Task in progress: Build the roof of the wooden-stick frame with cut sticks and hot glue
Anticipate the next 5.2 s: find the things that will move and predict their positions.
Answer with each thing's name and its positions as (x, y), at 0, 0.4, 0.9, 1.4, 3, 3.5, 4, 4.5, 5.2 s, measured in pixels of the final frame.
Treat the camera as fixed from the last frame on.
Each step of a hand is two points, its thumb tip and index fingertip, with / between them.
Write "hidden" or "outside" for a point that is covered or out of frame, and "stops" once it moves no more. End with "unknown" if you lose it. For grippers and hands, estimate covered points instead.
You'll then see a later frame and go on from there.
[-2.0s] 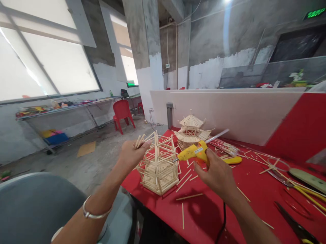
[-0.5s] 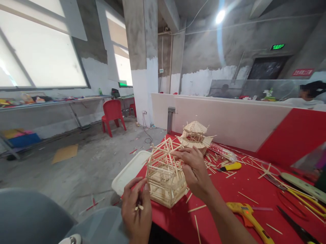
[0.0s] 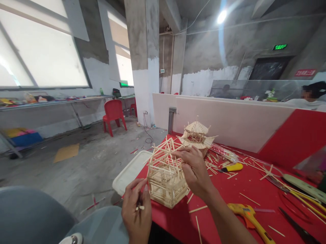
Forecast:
yellow hot glue gun: (247, 213) (247, 213) (247, 213) (247, 213) (247, 213) (247, 213) (247, 213) (252, 213) (261, 190)
hexagonal wooden-stick frame: (168, 175) (168, 175) (168, 175) (168, 175) (172, 174) (183, 178) stops
cut wooden stick: (142, 207) (141, 208) (142, 207) (127, 206) hidden (177, 198) (209, 213) (209, 227) (183, 199)
cut wooden stick: (138, 208) (136, 209) (137, 208) (124, 209) hidden (174, 200) (191, 236) (176, 207) (159, 179)
left hand: (146, 190)/(147, 181) (145, 190)/(146, 182) (145, 190)/(147, 183) (136, 195)/(137, 191) unknown
right hand: (185, 164)/(170, 154) (184, 164)/(170, 154) (186, 164)/(173, 147) (206, 177)/(207, 164) (202, 192)/(202, 180) (179, 222)/(170, 208) (213, 229)/(207, 238) (262, 216)/(261, 219) (264, 207)/(257, 200)

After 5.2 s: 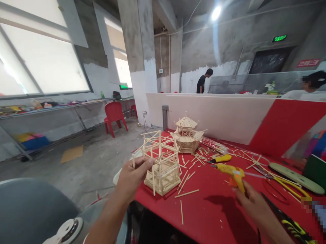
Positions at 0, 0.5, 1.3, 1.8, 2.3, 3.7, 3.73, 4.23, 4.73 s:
yellow hot glue gun: (234, 174) (188, 140) (187, 141) (186, 141) (186, 142) (180, 146) (180, 146) (199, 154) (219, 190)
cut wooden stick: (153, 178) (152, 172) (158, 160) (157, 160) (158, 160) (152, 160) (152, 160) (148, 151) (160, 148)
cut wooden stick: (134, 162) (136, 167) (141, 173) (142, 174) (142, 173) (133, 168) (133, 168) (132, 157) (145, 137)
left hand: (155, 160)/(154, 169) (157, 165)/(157, 171) (156, 167)/(156, 171) (156, 167)/(157, 170) (156, 167)/(157, 171) (152, 165)/(152, 170) (152, 165)/(152, 169) (151, 154)/(151, 165) (162, 142)/(154, 153)
right hand: (234, 188)/(232, 184) (187, 150)/(196, 149) (191, 151)/(195, 143) (192, 152)/(194, 143) (193, 152)/(194, 144) (188, 154)/(189, 144) (188, 154)/(189, 144) (199, 165)/(206, 157) (215, 173)/(210, 170)

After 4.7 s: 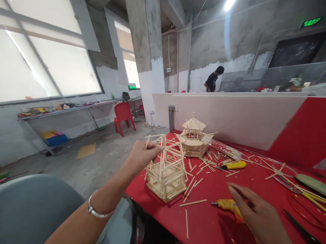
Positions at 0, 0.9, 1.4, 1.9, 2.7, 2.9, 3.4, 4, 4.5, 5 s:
yellow hot glue gun: (231, 207) (239, 207) stops
cut wooden stick: (163, 155) (162, 161) stops
cut wooden stick: (147, 142) (148, 139) (134, 170) (141, 178) (144, 177) stops
left hand: (165, 148)/(157, 160) (163, 143)/(159, 155) (152, 165)/(146, 183) (161, 178)/(159, 182) (159, 173)/(160, 177) stops
right hand: (225, 186)/(219, 181) (173, 158)/(158, 152) (174, 156)/(161, 152) (173, 156)/(160, 153) stops

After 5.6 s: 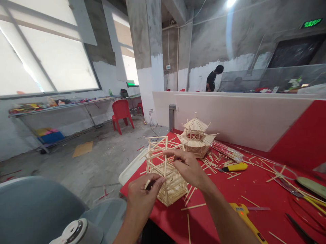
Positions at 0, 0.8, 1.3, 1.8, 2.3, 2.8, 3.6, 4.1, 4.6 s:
yellow hot glue gun: (242, 211) (242, 211) (242, 211) (242, 211) (242, 211) (242, 211) (242, 211) (227, 189) (202, 152)
cut wooden stick: (147, 184) outside (146, 238) (157, 219) (144, 186) (140, 228) (163, 197) (163, 199) (152, 182)
left hand: (163, 178)/(163, 183) (118, 243)/(167, 221) (136, 210)/(149, 206) (149, 197)/(155, 189) (143, 172)/(150, 172) (136, 199)/(156, 215) (166, 199)/(165, 195) (166, 200)/(167, 194) (153, 197)/(157, 193)
right hand: (177, 163)/(163, 154) outside/(151, 224) (201, 190)/(198, 171) (184, 161)/(182, 161) (191, 200)/(191, 187) outside (259, 237)/(254, 231) unknown

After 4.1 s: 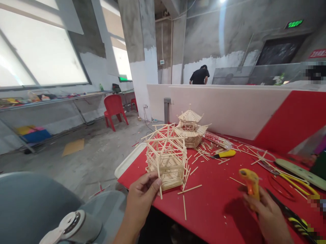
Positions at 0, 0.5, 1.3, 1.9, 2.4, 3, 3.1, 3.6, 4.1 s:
yellow hot glue gun: (217, 170) (193, 133) (185, 123) (188, 117) (182, 126) (176, 135) stops
cut wooden stick: (159, 180) (149, 165) (155, 154) (158, 136) (154, 139) (147, 142) stops
left hand: (163, 180)/(163, 176) (150, 178)/(153, 175) (152, 165)/(157, 167) (153, 146)/(153, 154) (150, 148)/(151, 154) stops

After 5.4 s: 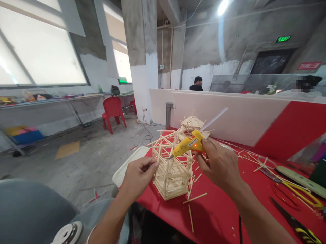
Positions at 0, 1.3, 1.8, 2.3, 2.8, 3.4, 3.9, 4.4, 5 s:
yellow hot glue gun: (191, 144) (200, 125) (199, 124) (199, 123) (199, 123) (200, 124) (230, 158) (240, 197) (259, 202)
cut wooden stick: (158, 156) (171, 142) (170, 140) (171, 140) (172, 140) (172, 140) (174, 142) (175, 143) (174, 147)
left hand: (160, 164)/(161, 169) (166, 149)/(164, 157) (166, 149)/(163, 157) (167, 147)/(166, 155) (168, 147)/(166, 155) (168, 148)/(166, 156) (170, 147)/(164, 155) (172, 146)/(164, 153) (173, 145)/(164, 152)
right hand: (200, 152)/(200, 142) (200, 133)/(208, 126) (202, 132)/(208, 125) (205, 133)/(208, 126) (205, 133)/(208, 126) (201, 133)/(208, 127) (226, 166)/(234, 172) (239, 187)/(240, 188) (189, 168)/(181, 164)

